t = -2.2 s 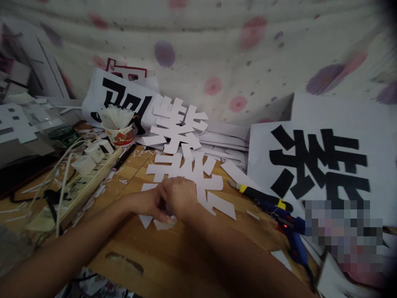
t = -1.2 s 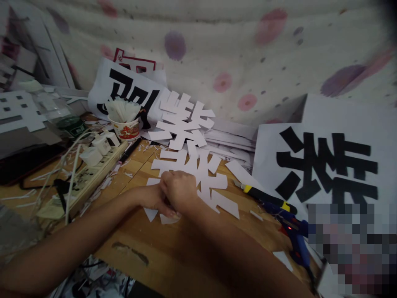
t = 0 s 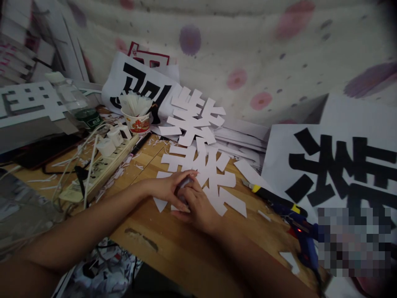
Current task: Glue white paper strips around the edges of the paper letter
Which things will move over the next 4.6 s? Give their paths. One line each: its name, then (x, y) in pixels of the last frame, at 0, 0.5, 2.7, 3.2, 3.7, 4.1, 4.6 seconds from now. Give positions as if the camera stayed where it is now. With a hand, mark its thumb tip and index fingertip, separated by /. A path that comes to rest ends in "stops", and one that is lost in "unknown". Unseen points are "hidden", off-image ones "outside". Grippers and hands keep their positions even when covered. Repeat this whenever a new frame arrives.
curved white paper strip: (182, 189) (180, 192) hidden hidden (182, 207) (186, 205) (186, 205)
left hand: (184, 213)/(198, 173) (169, 219)/(197, 172) unknown
right hand: (172, 212)/(176, 201) (173, 209)/(177, 208) (137, 178)/(144, 148) (137, 187)/(146, 151) (160, 170)/(170, 141) (161, 166)/(171, 137) (159, 174)/(165, 146)

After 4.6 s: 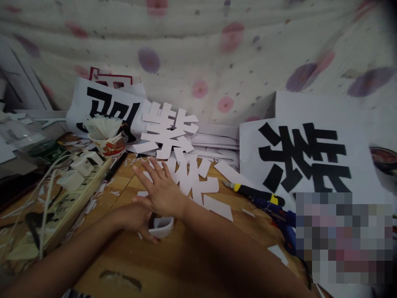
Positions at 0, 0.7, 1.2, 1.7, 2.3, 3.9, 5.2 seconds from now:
curved white paper strip: (167, 227) (168, 216) stops
left hand: (157, 247)/(171, 216) (156, 246)/(174, 192) (157, 245)/(174, 191) (157, 243)/(175, 189) (157, 243)/(175, 192) (156, 246)/(176, 193) (159, 241)/(174, 188)
right hand: (132, 200)/(135, 169) (140, 174)/(146, 150) (140, 175)/(146, 153) (140, 172)/(148, 149) (142, 173)/(150, 153) (141, 178)/(151, 154) (187, 196)/(184, 188)

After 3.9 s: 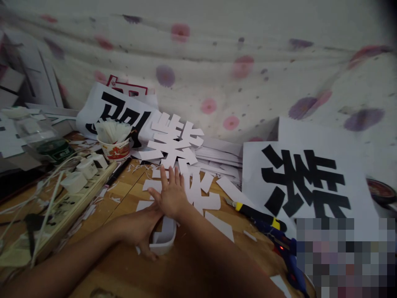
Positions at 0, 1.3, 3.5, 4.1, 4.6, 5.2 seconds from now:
curved white paper strip: (170, 232) (171, 229) hidden hidden (161, 243) (162, 247)
left hand: (155, 264)/(180, 206) (158, 259)/(177, 201) (207, 218)/(191, 181) (205, 224)/(187, 184) (153, 264)/(178, 198) (157, 266)/(180, 216)
right hand: (147, 187)/(159, 164) (193, 211)/(190, 202) (112, 239)/(123, 192) (109, 243)/(122, 192) (162, 221)/(162, 189) (155, 206)/(159, 182)

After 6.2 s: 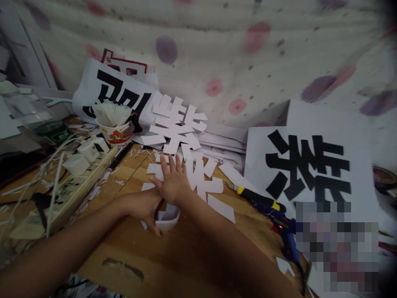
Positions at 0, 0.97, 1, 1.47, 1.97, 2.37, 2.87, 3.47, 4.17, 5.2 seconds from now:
white paper character cutout: (195, 180) (195, 180) (195, 180) (187, 179) (192, 169) (195, 160) (204, 130) (202, 129) stops
curved white paper strip: (173, 217) (175, 209) (175, 209) (174, 209) (174, 210) (174, 210) (192, 181) (202, 182) (199, 178) (198, 178)
left hand: (161, 239)/(183, 189) (158, 241)/(180, 182) (157, 241)/(179, 182) (154, 241)/(176, 178) unknown
right hand: (151, 169)/(164, 149) (161, 160)/(176, 148) (162, 159)/(176, 148) (198, 181)/(197, 166) (238, 159)/(234, 157) (236, 160)/(235, 155) unknown

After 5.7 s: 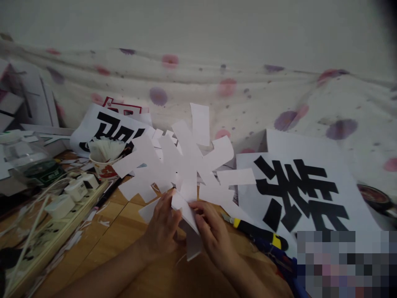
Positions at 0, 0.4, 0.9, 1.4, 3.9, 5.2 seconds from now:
white paper character cutout: (187, 168) (188, 167) (188, 169) (198, 178) (200, 179) (197, 173)
curved white paper strip: (189, 219) (188, 218) (188, 223) (192, 234) (186, 232) (178, 240)
left hand: (190, 229)/(180, 211) (189, 226)/(179, 210) (188, 231)/(174, 206) (190, 250)/(173, 210) (185, 246)/(172, 213) unknown
right hand: (197, 215)/(189, 207) (196, 217)/(189, 206) (198, 215)/(196, 213) (201, 210)/(195, 199) (178, 255)/(184, 212) (192, 239)/(178, 232)

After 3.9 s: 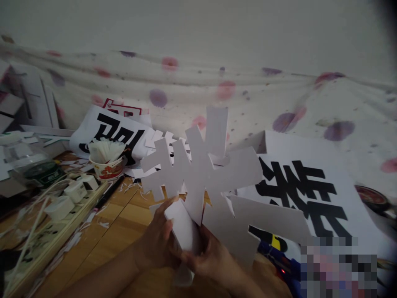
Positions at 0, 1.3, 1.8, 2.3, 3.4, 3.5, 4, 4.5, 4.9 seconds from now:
white paper character cutout: (200, 180) (196, 174) (198, 176) (194, 173) (196, 174) (196, 174) (196, 173) (189, 179) (185, 184)
curved white paper strip: (185, 233) (177, 241) (180, 239) (182, 234) (184, 232) (185, 232) (178, 233) (184, 226) (183, 227)
right hand: (178, 256)/(183, 213) (191, 240)/(177, 233) (192, 238)/(177, 229) (192, 223)/(182, 228) (195, 223)/(188, 236) (197, 225)/(186, 233) (193, 240)/(175, 229) (201, 222)/(174, 219) (190, 244)/(178, 225)

